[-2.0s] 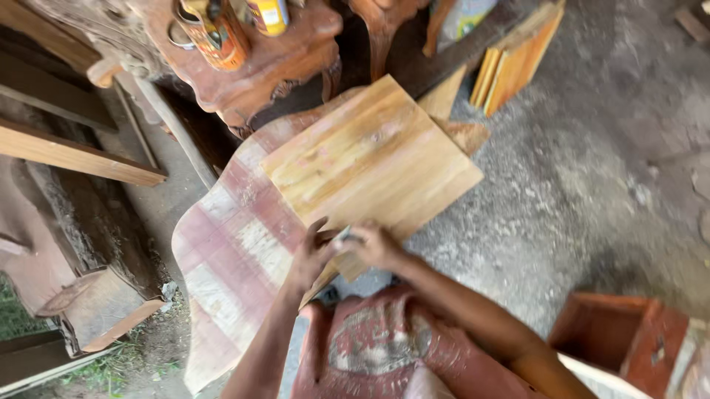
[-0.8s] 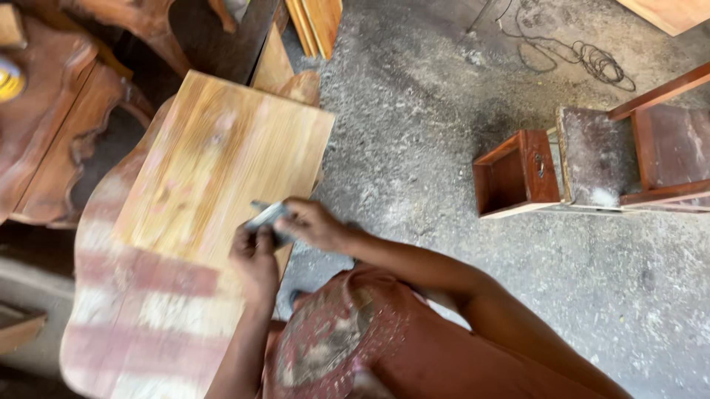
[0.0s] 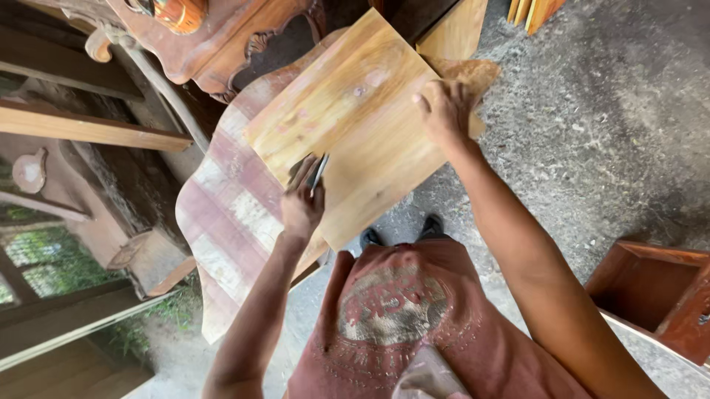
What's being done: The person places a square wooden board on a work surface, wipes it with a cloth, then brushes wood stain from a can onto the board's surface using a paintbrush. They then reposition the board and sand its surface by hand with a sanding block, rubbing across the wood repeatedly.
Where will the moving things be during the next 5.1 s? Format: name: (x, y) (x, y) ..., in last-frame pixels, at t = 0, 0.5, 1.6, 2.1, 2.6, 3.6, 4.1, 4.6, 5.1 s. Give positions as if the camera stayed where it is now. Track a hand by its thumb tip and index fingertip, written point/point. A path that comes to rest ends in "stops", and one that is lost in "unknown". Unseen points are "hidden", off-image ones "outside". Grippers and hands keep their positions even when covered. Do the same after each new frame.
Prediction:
square wooden board: (357, 131) (357, 134) (358, 137) (356, 137) (353, 139) (352, 140) (350, 139) (352, 135) (351, 144)
folded gray sandpaper: (309, 173) (382, 113) (376, 75) (341, 109) (379, 91) (392, 101) (411, 82) (388, 118) (398, 117)
left hand: (320, 182)/(321, 161) (377, 133)/(390, 105) (377, 104)/(377, 86) (364, 115)/(365, 93) (392, 110)/(396, 86) (408, 117)/(416, 92) (413, 106)/(423, 81) (419, 112)/(433, 87) (404, 137)/(418, 112)
right hand: (411, 95)/(423, 82) (434, 86)/(443, 63) (440, 88)/(446, 78) (441, 94)/(444, 85) (441, 90)/(443, 83) (453, 95)/(463, 71) (468, 90)/(481, 63) (475, 70)/(482, 58) (470, 65)/(498, 54)

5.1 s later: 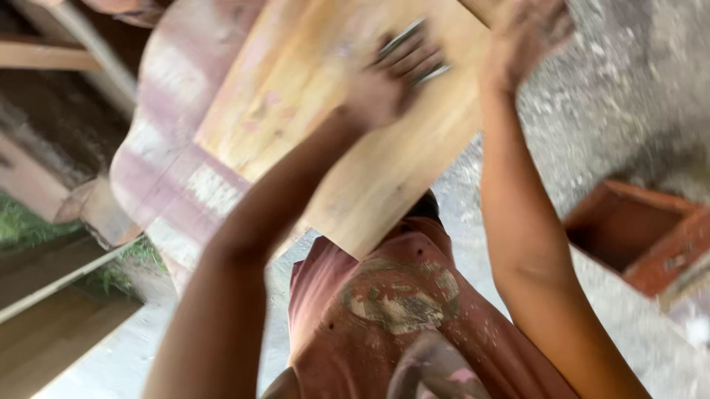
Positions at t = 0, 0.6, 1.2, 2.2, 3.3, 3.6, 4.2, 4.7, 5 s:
square wooden board: (349, 98) (329, 107) (329, 107) (329, 107) (319, 86) stops
folded gray sandpaper: (413, 52) (233, 252) (340, 206) (335, 112) (307, 117) (321, 103) (282, 138) (298, 121) (300, 111)
left hand: (418, 82)/(441, 46) (247, 259)/(238, 246) (320, 232)/(307, 220) (316, 185)/(281, 192) (281, 173)/(280, 177) stops
right hand: outside (405, 67)/(414, 43) (337, 187)/(342, 165) (342, 121)/(331, 113) (318, 130)/(293, 130) (316, 133)/(296, 140) (302, 152)/(284, 154) (302, 146)/(290, 148) (307, 139)/(295, 139)

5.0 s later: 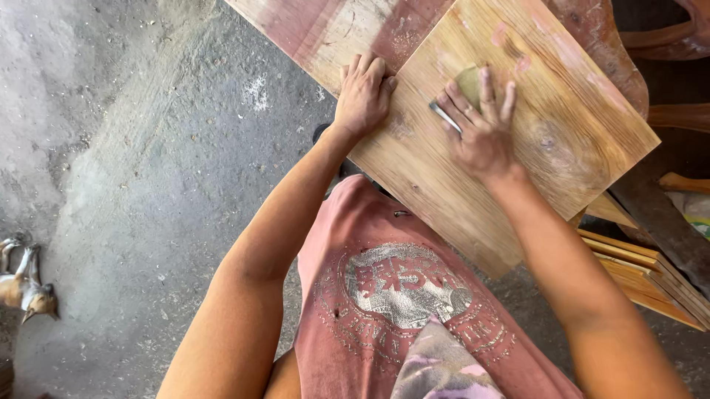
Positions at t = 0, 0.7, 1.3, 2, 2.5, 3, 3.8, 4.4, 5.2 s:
square wooden board: (497, 126) (499, 124) (495, 117) (501, 122) (500, 119) (499, 121) (503, 121) (503, 122) (512, 142)
folded gray sandpaper: (460, 98) (460, 166) (406, 132) (443, 44) (479, 95) (461, 11) (464, 13) (453, 41) (477, 153)
left hand: (395, 79)/(389, 74) (392, 83)/(385, 80) (397, 75)/(389, 71) (413, 76)/(398, 63) (412, 80)/(398, 68) (412, 77)/(397, 67) (410, 76)/(398, 64) (410, 78)/(398, 66) (478, 165)/(497, 149)
right hand: (433, 107)/(427, 90) (432, 164)/(427, 143) (408, 157)/(397, 133) (431, 82)/(425, 60) (450, 96)/(442, 74) (450, 46)/(447, 20) (444, 46)/(441, 25) (431, 73)/(431, 41) (660, 170)/(663, 164)

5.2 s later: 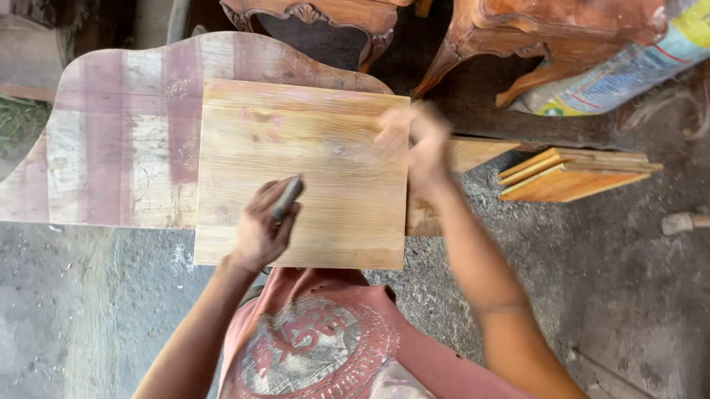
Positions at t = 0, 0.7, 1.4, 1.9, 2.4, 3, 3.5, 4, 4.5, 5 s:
square wooden board: (303, 175) (312, 165) (310, 166) (314, 164) (310, 162) (313, 162) stops
folded gray sandpaper: (286, 198) (196, 184) (215, 157) (220, 159) (221, 159) (221, 158) (224, 160) (222, 167) stops
cream sandpaper piece: hidden hidden (267, 120) (224, 108) (258, 112) (214, 116) (265, 124) (312, 110) (367, 114) (368, 110)
left hand: (295, 205)/(297, 186) (210, 198)/(180, 168) (222, 171)/(190, 144) (227, 175)/(199, 149) (229, 176)/(200, 150) (230, 172)/(200, 147) (231, 176)/(203, 150) (227, 181)/(201, 156) stops
right hand: (396, 125)/(399, 119) (417, 73)/(421, 61) (255, 143)/(242, 132) (247, 141)/(234, 129) (253, 143)/(237, 132) (233, 144)/(222, 126) (266, 154)/(245, 136) (300, 132)/(285, 114) (343, 129)/(340, 111) (339, 122)/(331, 101)

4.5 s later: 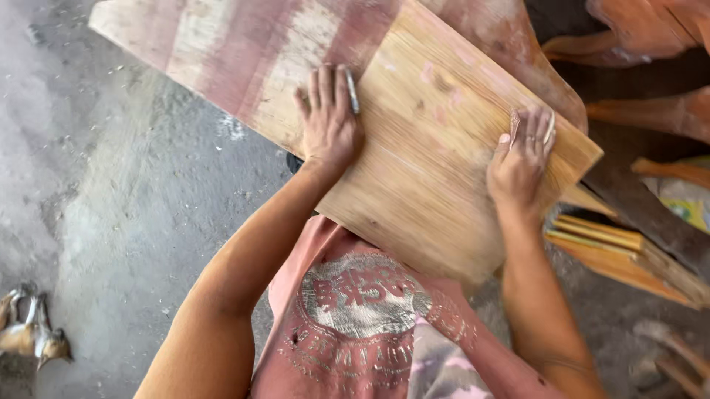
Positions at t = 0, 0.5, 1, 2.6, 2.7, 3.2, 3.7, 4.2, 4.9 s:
square wooden board: (449, 150) (448, 151) (448, 151) (443, 168) (446, 172) (449, 180) stops
folded gray sandpaper: (351, 91) (351, 90) (355, 88) (375, 50) (384, 54) (389, 66) stops
cream sandpaper piece: (534, 123) (543, 125) (440, 21) (530, 130) (440, 66) (471, 86) (575, 157) (508, 152) (437, 102)
left hand: (350, 110)/(339, 68) (348, 109)/(338, 67) (350, 109)/(340, 65) (367, 69)/(386, 22) (373, 65)/(396, 24) (374, 81)/(402, 37) (373, 84)/(402, 41) (380, 83)/(406, 42) (381, 80)/(408, 37)
right hand: (495, 122)/(506, 100) (500, 114)/(510, 88) (423, 50)/(417, 21) (517, 112)/(537, 109) (490, 93)/(508, 95) (497, 99)/(511, 89) (547, 122)/(553, 117) (502, 127)/(529, 121) (432, 108)/(453, 95)

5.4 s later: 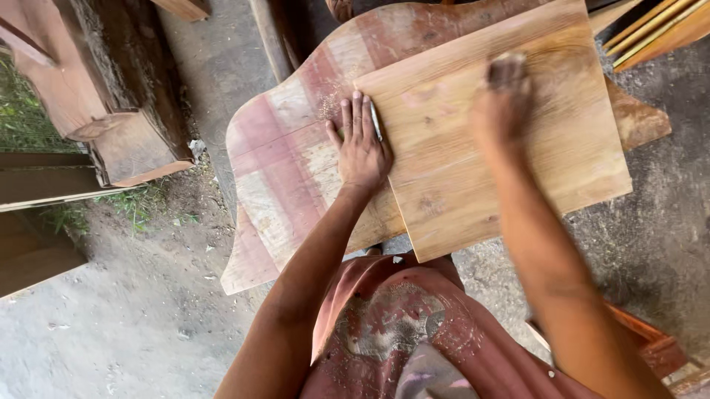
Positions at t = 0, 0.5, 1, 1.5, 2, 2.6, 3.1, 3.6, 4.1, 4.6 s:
square wooden board: (496, 130) (497, 132) (497, 132) (496, 132) (494, 135) (495, 132) (489, 130) (486, 134) (486, 129) (478, 120)
folded gray sandpaper: (375, 121) (377, 122) (374, 121) (375, 121) (375, 123) (374, 120) (372, 121) (368, 124) (370, 123) (328, 123)
cream sandpaper piece: (507, 68) (511, 96) (450, 114) (505, 110) (492, 133) (552, 108) (569, 92) (463, 94) (434, 99) (410, 114)
left hand: (376, 138)/(362, 98) (380, 139)/(364, 98) (376, 137)/(363, 96) (376, 139)/(362, 98) (376, 138)/(362, 97) (376, 138)/(361, 97) (374, 136)/(360, 96) (371, 140)/(356, 99) (372, 135)/(358, 98) (339, 129)/(316, 110)
right hand: (438, 99)/(451, 78) (484, 100)/(490, 74) (447, 130)/(442, 107) (440, 131)/(440, 115) (469, 134)/(466, 122) (504, 127)/(505, 113) (526, 100)/(524, 87) (478, 91)/(477, 68) (446, 108)/(434, 92) (411, 138)/(400, 126)

